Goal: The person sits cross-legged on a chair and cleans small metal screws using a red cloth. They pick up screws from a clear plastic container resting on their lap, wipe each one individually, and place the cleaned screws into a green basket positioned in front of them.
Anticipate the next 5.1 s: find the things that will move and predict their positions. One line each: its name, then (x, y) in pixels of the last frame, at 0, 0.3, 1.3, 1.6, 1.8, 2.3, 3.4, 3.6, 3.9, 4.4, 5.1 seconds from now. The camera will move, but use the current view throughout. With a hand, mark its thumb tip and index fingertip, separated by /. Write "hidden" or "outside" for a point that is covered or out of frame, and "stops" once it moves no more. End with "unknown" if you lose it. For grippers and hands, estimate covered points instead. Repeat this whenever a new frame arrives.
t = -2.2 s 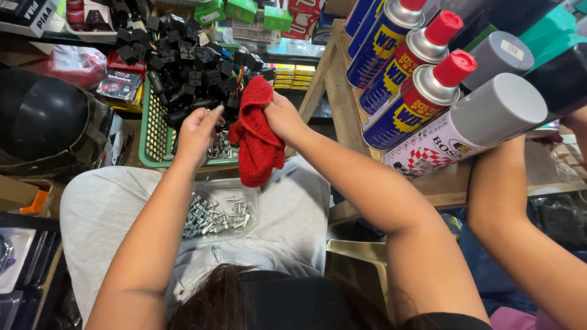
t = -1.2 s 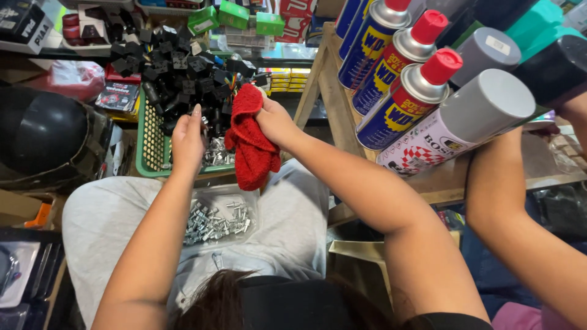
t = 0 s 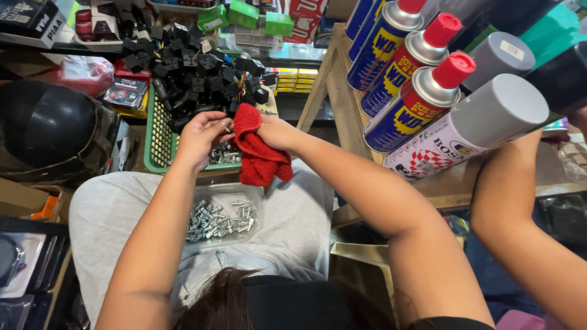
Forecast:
red cloth: (258, 148) (257, 149) (249, 151) (247, 152) (246, 149) (248, 152) (263, 141) stops
left hand: (227, 122)/(223, 115) (224, 120)/(223, 119) (227, 134)/(226, 124) (227, 131)/(229, 128) (227, 130)/(229, 125) (225, 127)/(232, 128) (233, 243)/(237, 224) (230, 239)/(230, 219) (218, 243)/(223, 221) (216, 237)/(224, 216) (225, 224)/(224, 216)
right hand: (237, 118)/(240, 127) (237, 120)/(238, 126) (240, 127)/(238, 128) (245, 134)/(244, 132) (243, 131)/(243, 130) (253, 128)/(244, 126) (270, 108)/(259, 107) (265, 103)/(257, 105) (262, 101)/(254, 102) (260, 99)/(252, 102) (263, 110)/(255, 110)

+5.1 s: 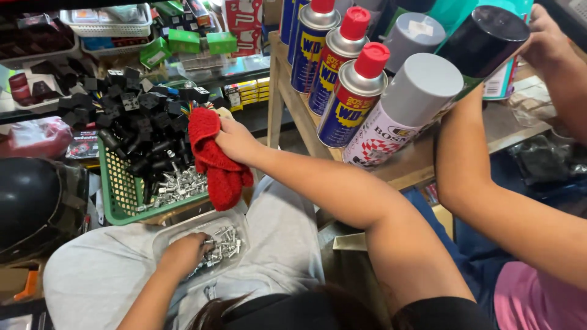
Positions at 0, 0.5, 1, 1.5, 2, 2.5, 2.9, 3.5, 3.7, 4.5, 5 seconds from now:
red cloth: (216, 159) (216, 160) (215, 161) (216, 160) (217, 165) (217, 169) (208, 175) (213, 171) (213, 172) (206, 174) (206, 178)
handful of silver screws: hidden (199, 246) (196, 251) (199, 243) (165, 167) (176, 164) (172, 158) (175, 176) (172, 174) hidden hidden
left hand: (209, 248)/(207, 241) (197, 236)/(207, 237) (193, 237)/(201, 234) (202, 235)/(210, 231) (157, 155)/(162, 159) (178, 152)/(182, 158) (181, 154)/(184, 157) (174, 158)/(180, 154) (171, 160)/(178, 162) (176, 150)/(183, 175) (179, 155)/(185, 155)
right hand: (211, 129)/(204, 131) (210, 131)/(203, 131) (209, 130)/(201, 132) (211, 130)/(203, 133) (202, 133)/(198, 139) (201, 146)/(202, 154) (196, 157)/(191, 153) (202, 147)/(194, 145) (201, 148)/(194, 147) (189, 149)/(187, 149) (190, 154)/(191, 156)

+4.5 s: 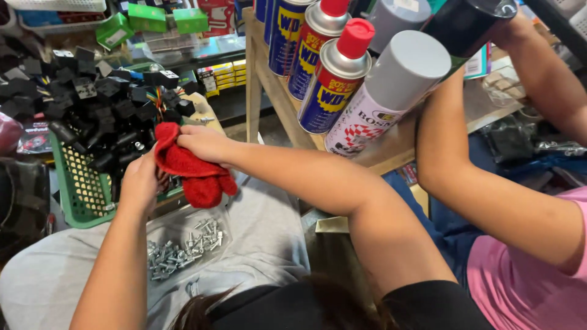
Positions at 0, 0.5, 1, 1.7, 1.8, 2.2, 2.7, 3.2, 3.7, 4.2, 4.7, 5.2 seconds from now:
red cloth: (191, 168) (191, 172) (177, 176) (186, 174) (187, 173) (186, 167) (185, 174) (186, 176) (181, 175) (189, 174) (191, 171) (194, 171)
left hand: (155, 143)/(165, 170) (159, 148)/(166, 148) (146, 148)/(162, 151) (147, 153)/(157, 162) (144, 154)/(154, 161) (146, 152)/(158, 155) (149, 155)/(162, 158) (141, 154)/(154, 153) (137, 151)/(148, 150) (128, 163)/(119, 166) (145, 154)/(154, 156) (145, 143)/(150, 146)
right hand: (170, 141)/(168, 141) (172, 147)/(172, 149) (174, 162)/(175, 157) (176, 151)/(169, 148) (175, 147)/(170, 146) (178, 142)/(169, 135) (176, 155)/(175, 149) (173, 156)/(178, 153) (170, 155)/(164, 147) (179, 155)/(177, 150) (179, 147)/(178, 145) (179, 145)/(181, 146)

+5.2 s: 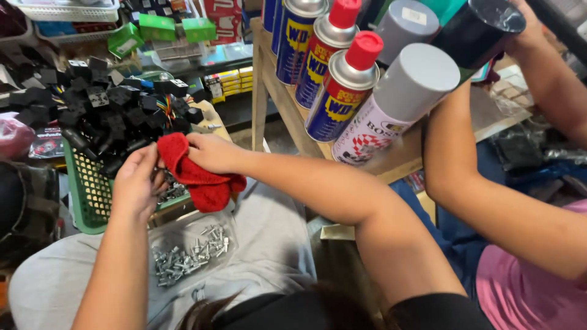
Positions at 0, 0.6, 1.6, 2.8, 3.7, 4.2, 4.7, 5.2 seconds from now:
handful of silver screws: (154, 178) (166, 158) hidden (167, 172) hidden hidden hidden hidden
left hand: (150, 147)/(154, 150) (159, 152)/(165, 146) (157, 149)/(166, 151) (176, 171)/(165, 144) (164, 162)/(154, 135) (162, 157)/(165, 141) (168, 155)/(175, 152) (164, 160)/(171, 146)
right hand: (182, 148)/(185, 149) (182, 139)/(177, 136) (186, 145)/(177, 141) (184, 149)/(182, 148) (188, 162)/(181, 159) (187, 161)/(184, 155) (193, 156)/(184, 150) (192, 158)/(187, 151)

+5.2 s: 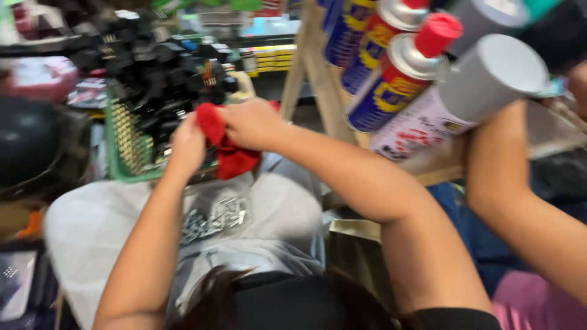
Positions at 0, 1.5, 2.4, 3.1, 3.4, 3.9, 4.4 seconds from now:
red cloth: (226, 144) (234, 103) (234, 135) (226, 130) (233, 125) (230, 140) (228, 139)
handful of silver screws: hidden (188, 121) (199, 111) (179, 107) (172, 117) (184, 104) hidden
left hand: (200, 128)/(208, 115) (200, 128)/(202, 107) (207, 115)/(204, 100) (180, 106)/(184, 122) (191, 107)/(167, 128) (183, 104)/(194, 125) (200, 116)/(196, 99)
right hand: (228, 129)/(225, 122) (237, 77)/(246, 74) (221, 104)/(213, 108) (230, 102)/(222, 108) (230, 102)/(220, 105) (223, 122)/(211, 124) (222, 116)/(216, 120)

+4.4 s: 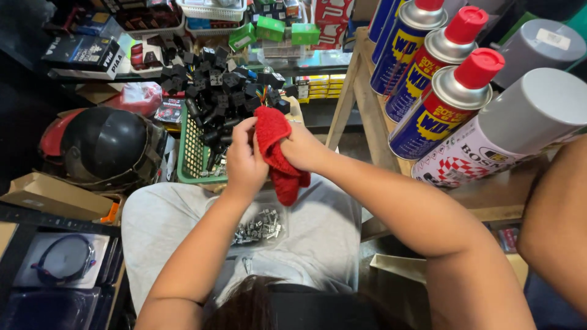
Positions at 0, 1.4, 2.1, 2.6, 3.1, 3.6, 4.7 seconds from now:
red cloth: (278, 154) (312, 168) (310, 172) (315, 172) (312, 174) (311, 178) (289, 145)
handful of silver screws: hidden hidden hidden hidden hidden (236, 218) (253, 137)
left hand: (257, 133)/(255, 118) (255, 237)/(258, 221) (241, 240)/(248, 220) (251, 230)/(248, 218) (250, 224)/(246, 220) (245, 220)/(247, 220) (262, 137)/(264, 142)
right hand: (275, 133)/(269, 137) (299, 152)/(309, 149) (298, 155)/(308, 152) (298, 156)/(309, 152) (299, 158)/(308, 154) (299, 162)/(311, 160) (277, 126)/(269, 121)

